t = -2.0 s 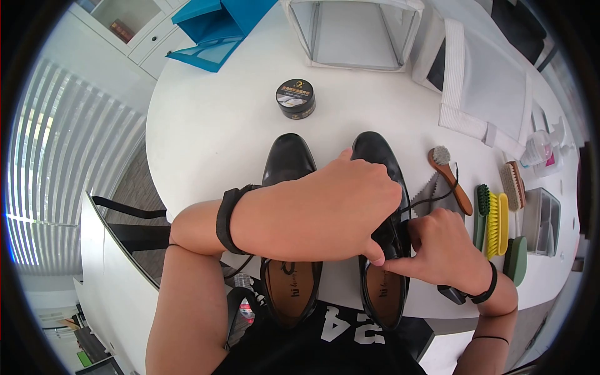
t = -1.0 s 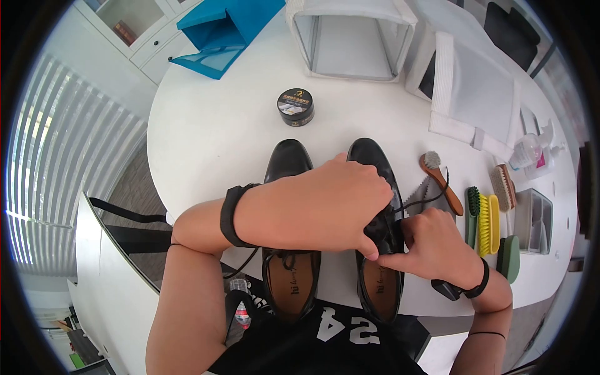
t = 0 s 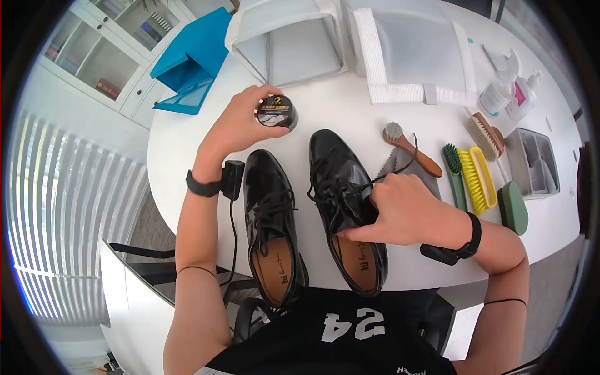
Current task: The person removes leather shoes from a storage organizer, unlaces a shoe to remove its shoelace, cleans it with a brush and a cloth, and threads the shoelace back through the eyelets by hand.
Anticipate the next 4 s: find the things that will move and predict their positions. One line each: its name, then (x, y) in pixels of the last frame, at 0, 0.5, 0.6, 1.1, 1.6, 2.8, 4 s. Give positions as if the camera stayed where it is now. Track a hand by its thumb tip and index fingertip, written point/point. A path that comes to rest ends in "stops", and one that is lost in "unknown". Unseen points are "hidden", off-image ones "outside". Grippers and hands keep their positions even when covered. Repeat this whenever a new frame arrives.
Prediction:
black shoe polish jar: (277, 112) (341, 176) (348, 197) (345, 203) (333, 203) (322, 217) (321, 213)
black leather shoe: (345, 206) (349, 226) (331, 243) stops
left hand: (281, 132)/(280, 100) (331, 204)/(352, 128) (331, 220)/(360, 150) (320, 226)/(368, 172) (293, 222)/(356, 171) (284, 232)/(350, 201) (281, 228)/(347, 202)
right hand: (346, 236)/(395, 215) (360, 285)/(419, 254) (355, 323)/(396, 301) (327, 360)/(327, 348) (319, 352)/(317, 342) (327, 349)/(314, 339) (330, 351)/(310, 327)

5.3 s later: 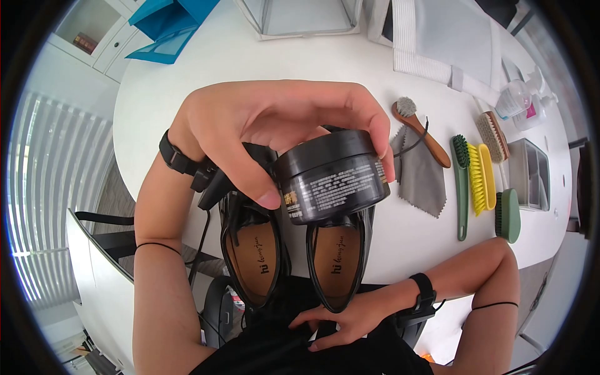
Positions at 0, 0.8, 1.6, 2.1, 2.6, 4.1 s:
black shoe polish jar: (332, 177) (336, 185) (337, 192) (336, 194) (333, 197) (272, 302)
left hand: (257, 220)/(373, 153) (290, 231)/(376, 174) (300, 221)/(396, 168) (298, 225)/(390, 169) (292, 225)/(385, 178) (229, 313)/(357, 302)
right hand: (315, 349)/(292, 328) (314, 347)/(287, 320) (312, 348)/(290, 321) (313, 348)/(289, 321) (311, 347)/(291, 321) (290, 249)/(290, 238)

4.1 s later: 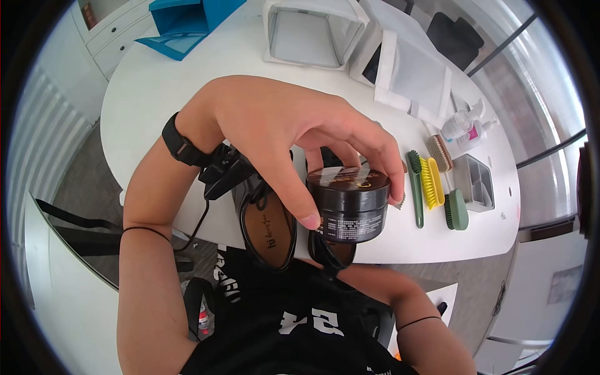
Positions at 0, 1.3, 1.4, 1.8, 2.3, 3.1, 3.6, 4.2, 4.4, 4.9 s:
black shoe polish jar: (348, 203) (347, 187) (345, 185) (337, 179) stops
left hand: (309, 227)/(396, 193) (313, 208)/(389, 179) (311, 206)/(384, 178) (309, 197)/(370, 176) (312, 192)/(367, 177) unknown
right hand: (264, 253)/(260, 245) (293, 282)/(283, 255) (303, 295)/(290, 270) (382, 265)/(400, 251) (361, 192)/(391, 195) (380, 182)/(372, 206) (379, 183)/(371, 210) (383, 185)/(372, 210) (383, 186)/(371, 209) (379, 183)/(370, 210)

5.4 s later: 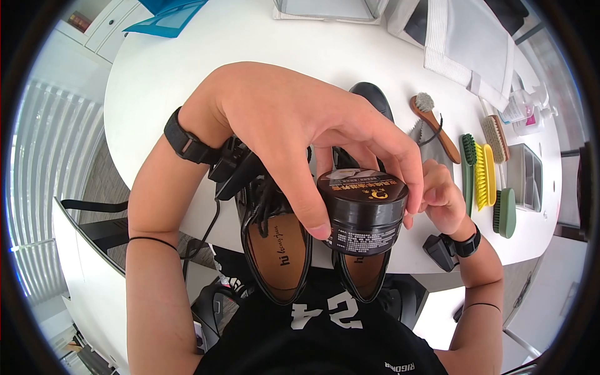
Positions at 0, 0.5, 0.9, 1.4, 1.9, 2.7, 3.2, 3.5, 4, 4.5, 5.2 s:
black shoe polish jar: (364, 211) (362, 212) (362, 211) (362, 212) (362, 212) (361, 212) (360, 211) (361, 211) (360, 212) (363, 88) (293, 48)

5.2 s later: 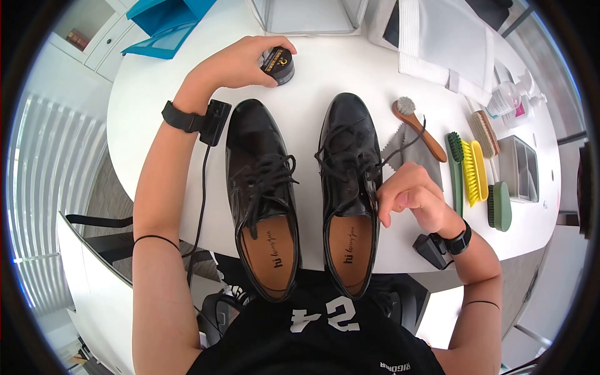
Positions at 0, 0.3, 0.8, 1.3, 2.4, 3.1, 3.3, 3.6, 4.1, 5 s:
wooden-handled dauber brush: (418, 128) (418, 128) (418, 128) (416, 116) (402, 125) (401, 128) (400, 123) (404, 130) (397, 136) (421, 125)
left hand: (271, 82)/(290, 54) (295, 68)/(303, 45) (343, 175)/(318, 143) (338, 228)/(357, 168) (332, 231)/(353, 170) (330, 231)/(354, 172) (330, 230)/(354, 172) (333, 229)/(357, 174) (331, 228)/(352, 174) (332, 227)/(352, 174)
right hand: (405, 204)/(390, 221) (395, 193)/(397, 214) (416, 119)/(428, 119) (411, 124)/(421, 123) (395, 131)/(384, 108) (394, 137)/(388, 113) (399, 131)/(391, 111) (400, 140)/(383, 125) (393, 143)/(378, 129) (422, 112)/(395, 109)

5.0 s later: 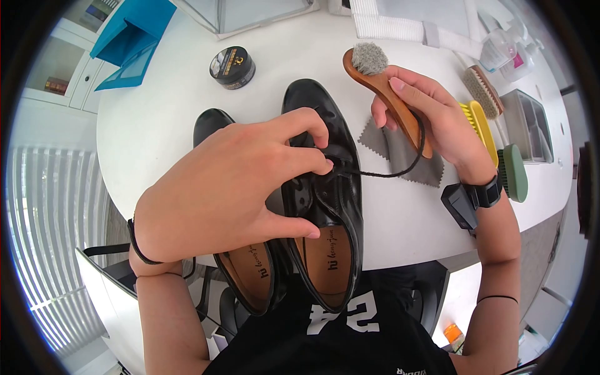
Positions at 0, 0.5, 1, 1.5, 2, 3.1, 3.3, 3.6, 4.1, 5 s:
wooden-handled dauber brush: (387, 96) (407, 68) (473, 53) (414, 80) (434, 108) stops
gray cloth with zigzag edges: (401, 150) (401, 150) (401, 150) (401, 150) (401, 150) (413, 64) (418, 66) (409, 70) (414, 63) (314, 100)
right hand: (394, 78)/(362, 82) (414, 59)/(388, 48) (474, 36)/(454, 22) (415, 79)/(414, 65) (403, 104)/(407, 93) (426, 56)/(421, 51) (431, 52)/(427, 46) (420, 55)/(418, 53) (428, 50)/(423, 47) (328, 129)/(320, 110)

